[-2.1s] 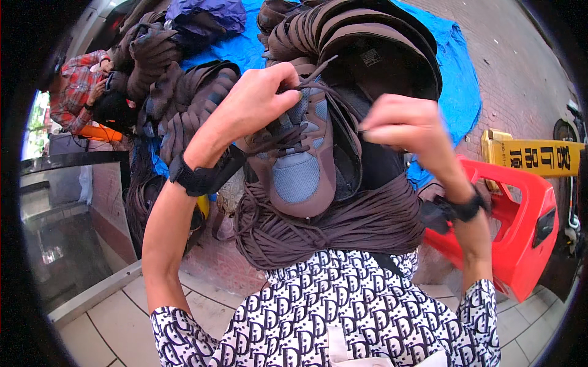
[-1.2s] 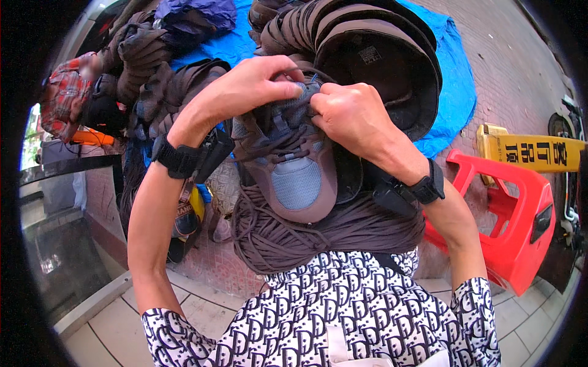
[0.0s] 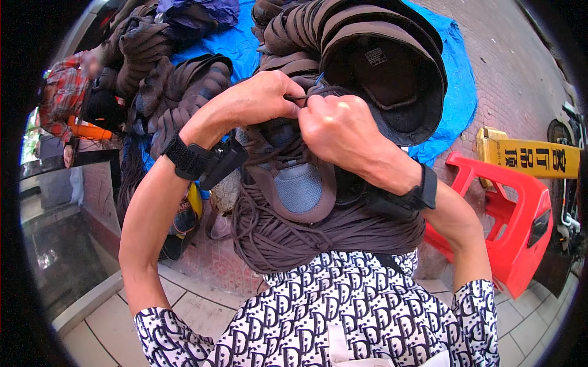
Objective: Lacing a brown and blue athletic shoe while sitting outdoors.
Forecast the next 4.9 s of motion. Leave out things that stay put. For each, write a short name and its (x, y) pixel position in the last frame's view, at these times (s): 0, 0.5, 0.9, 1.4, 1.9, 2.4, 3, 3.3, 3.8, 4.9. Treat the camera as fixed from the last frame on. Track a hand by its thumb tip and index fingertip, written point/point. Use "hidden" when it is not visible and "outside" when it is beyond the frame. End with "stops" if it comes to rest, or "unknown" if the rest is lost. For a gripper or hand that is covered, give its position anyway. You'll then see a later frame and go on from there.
brown shoelace: (288, 149) (290, 150) (292, 144) (292, 147) (293, 137) (289, 138) (277, 136) (281, 132) (277, 141) (289, 142)
left hand: (295, 116)/(296, 109) (295, 125)/(294, 115) (280, 117)/(281, 108) (284, 99)/(284, 87) (284, 99)/(286, 88) (273, 107)/(276, 101) (170, 112)/(184, 103) (177, 103)/(198, 83) (248, 69)/(253, 63) (279, 113)/(281, 93)
right hand: (310, 122)/(319, 122) (318, 123)/(315, 100) (322, 125)/(309, 91) (301, 118)/(301, 106) (313, 99)/(311, 85) (316, 114)/(314, 104) (324, 78)/(324, 69) (327, 97)/(324, 89) (294, 120)/(291, 115) (310, 127)/(311, 118)

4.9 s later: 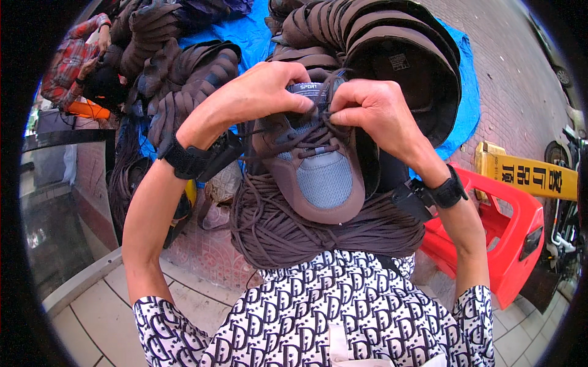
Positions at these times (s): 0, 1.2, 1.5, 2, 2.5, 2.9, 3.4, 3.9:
brown shoelace: (309, 134) (320, 126) (331, 122) (312, 129) (320, 134) (323, 135) (305, 135) (312, 135)
left hand: (302, 102)/(304, 84) (280, 45)/(293, 46) (226, 36)/(252, 36) (205, 47)/(226, 55) (257, 78)/(274, 82) (300, 87)/(307, 94) (358, 216)/(372, 194) (314, 85)/(312, 72)
right hand: (334, 120)/(335, 112) (380, 94)/(380, 90) (384, 89)/(382, 87) (363, 146)/(364, 140) (341, 185)/(347, 171) (345, 181)/(350, 166) (319, 115)/(324, 105) (338, 116)/(346, 113)

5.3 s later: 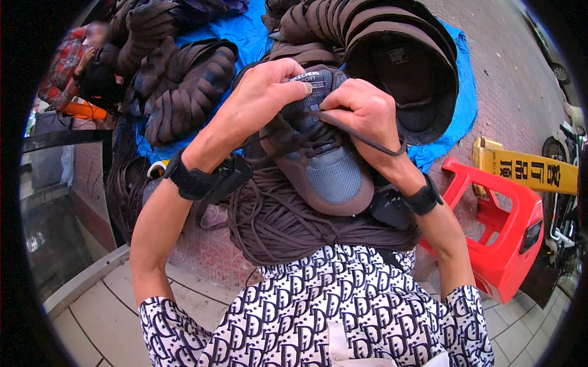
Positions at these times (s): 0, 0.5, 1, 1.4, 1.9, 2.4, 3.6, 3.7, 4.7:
brown shoelace: (318, 130) (322, 130) (327, 130) (324, 134) (326, 137) (328, 137) (325, 136) stops
left hand: (301, 88)/(300, 87) (302, 106)/(308, 89) (308, 115)/(313, 86) (306, 121)/(314, 91) (310, 127)/(317, 96) (309, 123)/(315, 92) (303, 123)/(310, 75) (301, 120)/(309, 77) (291, 110)/(298, 100)
right hand: (326, 114)/(332, 110) (329, 117)/(333, 112) (341, 121)/(339, 112) (337, 119)/(336, 119) (337, 123)/(337, 115) (338, 122)/(338, 119) (333, 120)/(331, 105) (333, 121)/(330, 106) (327, 106)/(324, 81)

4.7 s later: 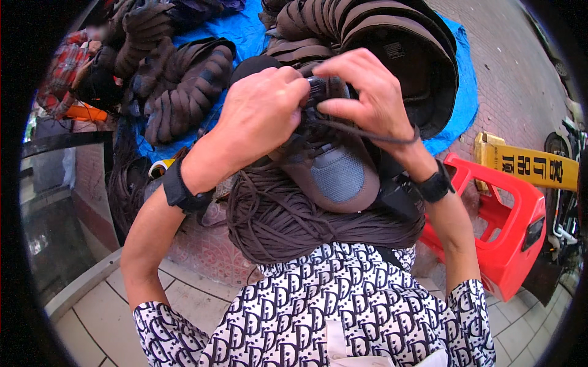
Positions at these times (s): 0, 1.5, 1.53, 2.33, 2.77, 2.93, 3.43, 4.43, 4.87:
brown and blue shoe upper: (325, 149) (317, 143) (318, 143) (317, 145) (306, 142) (292, 140) (307, 139) (292, 146) (297, 142)
brown shoelace: (323, 128) (317, 122) (318, 122) (318, 120) (311, 114) (303, 112) (308, 128) (294, 124) (302, 119)
left hand: (291, 106)/(298, 95) (291, 99)/(293, 88) (292, 104)/(293, 91) (295, 103)/(294, 92) (294, 99)/(296, 80) (274, 87)/(278, 73) (241, 102)/(250, 88) (256, 102)/(263, 91) (253, 102)/(265, 93)
right hand: (328, 102)/(324, 76) (317, 103)/(298, 51) (316, 103)/(297, 51) (319, 101)/(295, 52) (314, 94)/(290, 51) (310, 91)/(296, 46) (349, 175)/(335, 150) (362, 93)/(359, 88) (358, 110)/(347, 71)

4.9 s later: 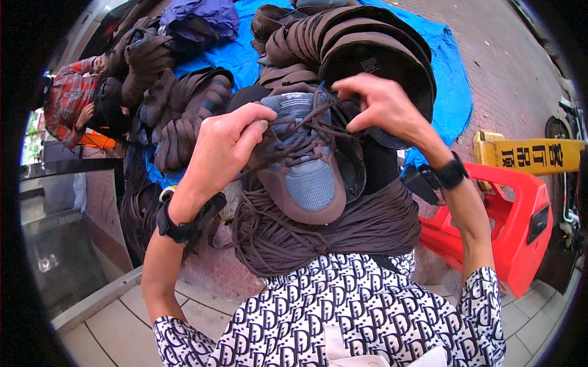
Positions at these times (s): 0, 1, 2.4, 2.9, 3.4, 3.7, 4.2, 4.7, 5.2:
brown and blue shoe upper: (301, 156) (285, 163) (309, 161) (312, 161) (316, 162) (323, 159) (321, 163) (330, 155) (332, 170)
brown shoelace: (303, 136) (282, 147) (309, 147) (305, 149) (312, 150) (319, 147) (315, 152) (328, 146) (333, 160)
left hand: (260, 123)/(269, 115) (273, 118)/(276, 112) (293, 113)/(283, 105) (294, 113)/(284, 106) (299, 113)/(288, 106) (306, 113)/(294, 108) (300, 113)/(295, 104) (322, 120)/(328, 112) (331, 129)/(336, 125)
right hand: (353, 123)/(339, 89) (361, 194)/(354, 179) (345, 139)/(340, 130) (321, 134)/(320, 124) (335, 134)/(336, 129) (334, 126)/(338, 126) (325, 128)/(330, 126) (336, 117)/(339, 117) (342, 134)/(344, 131)

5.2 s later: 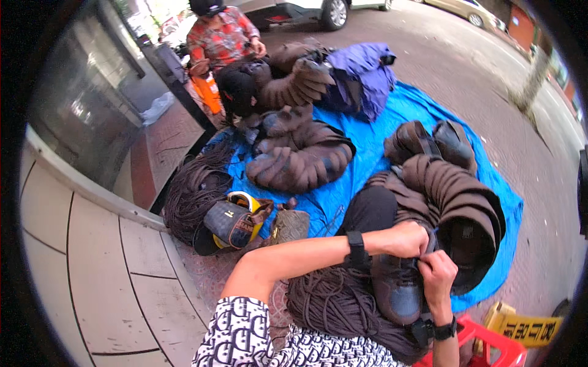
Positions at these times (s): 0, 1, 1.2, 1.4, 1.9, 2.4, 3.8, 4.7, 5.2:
brown and blue shoe upper: (399, 280) (408, 270) (411, 270) (413, 270) (411, 272) (409, 272) (396, 266) (392, 257) (392, 257)
brown shoelace: (404, 273) (412, 260) (413, 260) (415, 261) (413, 261) (414, 260) (408, 258) (421, 243) (417, 245)
left hand: (416, 253)/(419, 252) (423, 241)/(431, 238) (425, 241)/(433, 234) (426, 241)/(434, 234) (423, 242)/(431, 239) (425, 247)/(429, 245) (393, 235)/(394, 225) (246, 149)/(252, 139) (207, 126)/(217, 124)
right hand: (422, 261)/(426, 260) (429, 252)/(429, 250) (432, 250)/(432, 244) (432, 250)/(431, 243) (432, 253)/(431, 249) (430, 250)/(432, 251) (440, 229)/(438, 232) (513, 251)/(509, 253) (518, 257)/(514, 259)

